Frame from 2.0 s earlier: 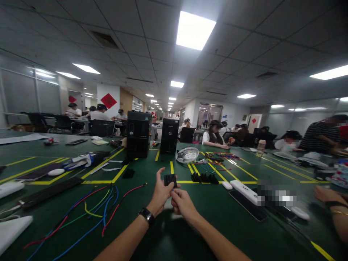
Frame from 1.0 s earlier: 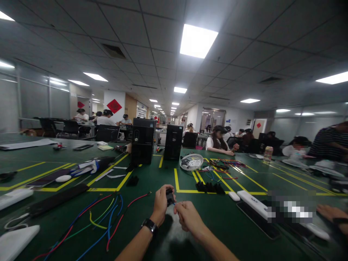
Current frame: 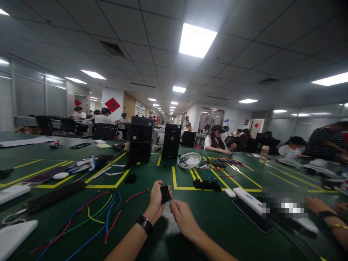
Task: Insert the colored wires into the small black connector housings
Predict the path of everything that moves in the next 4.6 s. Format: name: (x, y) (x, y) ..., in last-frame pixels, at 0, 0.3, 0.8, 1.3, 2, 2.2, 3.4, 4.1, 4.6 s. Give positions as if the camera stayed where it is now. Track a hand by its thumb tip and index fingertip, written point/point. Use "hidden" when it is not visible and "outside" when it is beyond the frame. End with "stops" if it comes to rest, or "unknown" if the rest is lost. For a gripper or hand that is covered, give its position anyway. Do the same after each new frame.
black connector housing: (165, 194) (164, 193) (165, 192) (164, 193) (163, 191) (164, 193) (163, 192) (173, 194) (152, 179)
left hand: (164, 184)/(162, 183) (163, 184)/(162, 183) (162, 184)/(161, 182) (162, 184)/(160, 184) (158, 184)/(161, 183) (160, 185)/(161, 183) (159, 184)/(158, 183) (164, 178)/(163, 176) (88, 193)/(88, 186)
right hand: (171, 203)/(171, 215) (171, 202)/(171, 214) (168, 202)/(168, 213) (168, 202)/(167, 213) (171, 202)/(168, 212) (170, 203)/(168, 214) (170, 203)/(169, 214) (171, 198)/(173, 189) (152, 182)/(151, 177)

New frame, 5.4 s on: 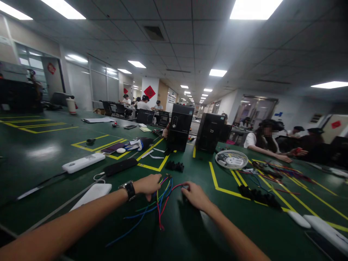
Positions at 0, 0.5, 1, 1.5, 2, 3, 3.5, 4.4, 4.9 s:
black connector housing: (244, 191) (244, 191) (244, 191) (247, 193) (247, 197) (197, 181) (199, 181) stops
bundle of long colored wires: (158, 201) (188, 223) outside outside outside outside stops
short yellow-green wire: (158, 198) hidden hidden hidden hidden (207, 195) (208, 195) (209, 198) (206, 200)
left hand: (162, 188)/(163, 180) (189, 204)/(187, 186) (274, 258)/(262, 224) (252, 198)/(247, 185) (251, 202)/(244, 193) (201, 194)/(199, 177) (201, 188)/(200, 174) (208, 193)/(205, 177) (209, 191)/(200, 174)
right hand: (183, 189)/(182, 187) (183, 213)/(180, 203) outside/(265, 239) outside (324, 246)/(324, 247) (207, 198)/(202, 206) (209, 200)/(207, 203) (208, 201)/(206, 205) (206, 202)/(200, 206)

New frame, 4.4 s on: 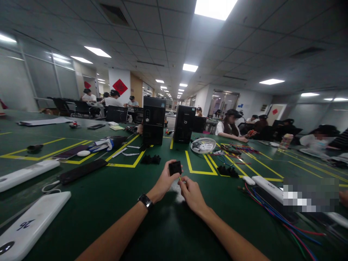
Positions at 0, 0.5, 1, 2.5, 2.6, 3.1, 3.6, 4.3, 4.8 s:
black connector housing: (175, 168) (174, 169) (174, 169) (168, 176) (168, 175) (168, 173) (171, 173) (168, 174) (169, 176)
short yellow-green wire: (181, 179) (178, 181) (178, 180) (172, 184) (174, 180) (173, 182) (179, 180) (174, 183) (174, 185)
left hand: (179, 175)/(176, 162) (179, 172)/(172, 160) (177, 168)/(174, 161) (167, 168)/(168, 163) (168, 168)/(169, 162) (167, 166)/(165, 161) (165, 164)/(165, 161) (165, 163)/(165, 161) (166, 168)/(164, 165)
right hand: (180, 181)/(178, 186) (177, 182)/(173, 188) (177, 182)/(172, 189) (174, 187)/(172, 198) (177, 185)/(175, 196) (177, 185)/(173, 195) (177, 182)/(177, 193) (176, 185)/(175, 196) (174, 188)/(171, 194)

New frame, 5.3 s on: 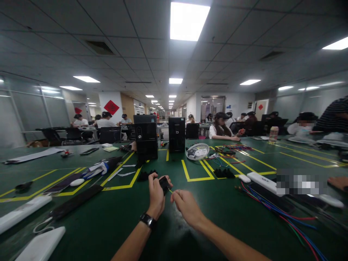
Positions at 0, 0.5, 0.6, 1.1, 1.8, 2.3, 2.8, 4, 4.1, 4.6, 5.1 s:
black connector housing: (164, 185) (165, 186) (164, 186) (164, 187) (163, 183) (165, 186) (166, 188) (165, 176) (164, 174) stops
left hand: (161, 178)/(158, 175) (162, 179)/(158, 175) (162, 179)/(158, 175) (162, 181)/(159, 178) (161, 177)/(158, 174) (161, 177)/(159, 175) (163, 179)/(162, 177) (139, 178)/(141, 176) (139, 179)/(140, 177) (143, 176)/(145, 174) (180, 194)/(185, 191)
right hand: (173, 194)/(171, 204) (173, 196)/(171, 206) (174, 195)/(173, 205) (172, 198)/(170, 208) (172, 195)/(170, 205) (171, 196)/(170, 206) (173, 196)/(174, 206) (164, 178)/(165, 175) (160, 175)/(161, 173) (161, 173)/(162, 166) (139, 179)/(135, 179)

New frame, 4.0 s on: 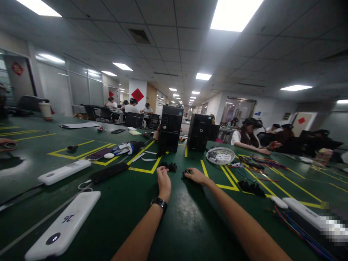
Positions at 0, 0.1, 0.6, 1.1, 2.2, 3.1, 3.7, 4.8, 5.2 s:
black connector housing: (245, 186) (245, 186) (245, 186) (245, 186) (248, 188) (187, 181) (192, 184) (192, 184) (190, 188)
short dark wire: hidden hidden hidden hidden (286, 188) (195, 196) (198, 200) stops
left hand: (164, 170)/(165, 168) (163, 170)/(164, 169) (167, 169)/(169, 167) (211, 201)/(216, 199) (254, 193)/(250, 186) (191, 193)/(190, 176) (192, 193)/(193, 178) (199, 189)/(194, 179) (197, 189)/(187, 179)
right hand: (185, 175)/(185, 173) (182, 172)/(182, 169) (183, 170)/(184, 162) (164, 171)/(160, 169) (284, 189)/(283, 194) (193, 195)/(193, 205) (197, 197)/(195, 206) (196, 197)/(195, 206) (190, 199)/(193, 209)

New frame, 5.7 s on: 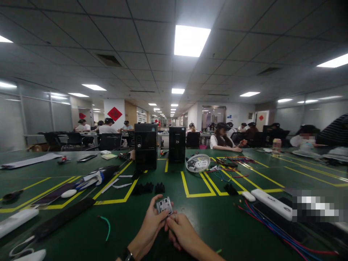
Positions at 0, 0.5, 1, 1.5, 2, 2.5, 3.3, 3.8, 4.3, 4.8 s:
black connector housing: (164, 207) (162, 205) (158, 206) (158, 210) (156, 208) (157, 209) (157, 210) (157, 209) (157, 209) (160, 209)
short dark wire: (169, 216) (168, 216) (164, 217) (165, 217) (162, 219) (164, 219) (162, 221) (166, 218) (165, 216) (163, 223)
left hand: (169, 209)/(161, 196) (167, 206)/(158, 190) (159, 195)/(164, 192) (156, 199)/(160, 199) (151, 199)/(157, 199) (154, 198)/(159, 197) (153, 203)/(158, 198) (154, 201)/(160, 198) (154, 200)/(160, 198) (158, 200)/(163, 199)
right hand: (166, 219)/(166, 230) (167, 219)/(166, 228) (165, 216)/(164, 226) (165, 219)/(165, 230) (162, 223)/(160, 236) (166, 219)/(164, 232) (164, 222)/(161, 235) (168, 220)/(165, 234) (167, 218)/(164, 234) (162, 225)/(163, 239)

